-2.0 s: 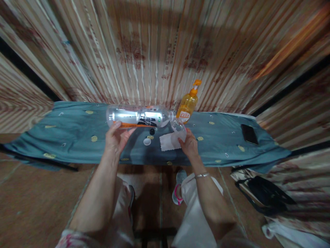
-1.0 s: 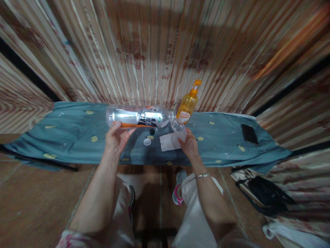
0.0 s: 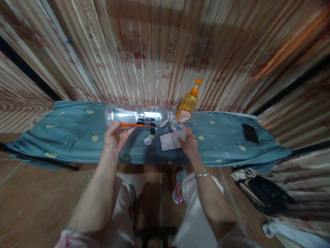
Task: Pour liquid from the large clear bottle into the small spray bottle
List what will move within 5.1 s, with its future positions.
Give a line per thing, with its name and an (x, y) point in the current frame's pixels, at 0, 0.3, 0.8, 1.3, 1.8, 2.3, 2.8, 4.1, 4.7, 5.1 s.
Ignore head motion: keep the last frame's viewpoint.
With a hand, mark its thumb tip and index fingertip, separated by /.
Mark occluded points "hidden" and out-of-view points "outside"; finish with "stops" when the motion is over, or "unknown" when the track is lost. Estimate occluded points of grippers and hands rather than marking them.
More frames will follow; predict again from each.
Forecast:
left hand: (122, 121)/(120, 115) (122, 121)/(120, 114) (122, 121)/(121, 114) (123, 122)/(121, 115) (122, 121)/(120, 116) (122, 122)/(120, 116) (122, 122)/(119, 115) (124, 117)/(122, 113) (125, 118)/(124, 116) (126, 122)/(125, 121)

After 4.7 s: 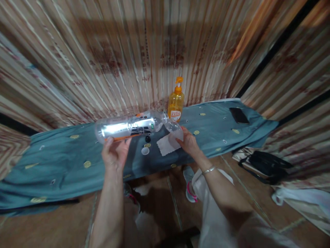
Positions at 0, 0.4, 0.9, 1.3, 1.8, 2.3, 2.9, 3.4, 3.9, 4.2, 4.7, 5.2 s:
left hand: (115, 136)/(114, 134) (116, 140)/(116, 139) (117, 140)/(116, 139) (117, 142)/(113, 144) (117, 140)/(115, 140) (118, 139)/(116, 141) (117, 138)/(114, 138) (117, 140)/(115, 139) (117, 139)/(113, 139) (117, 139)/(113, 139) (117, 139)/(112, 138) (117, 138)/(114, 135)

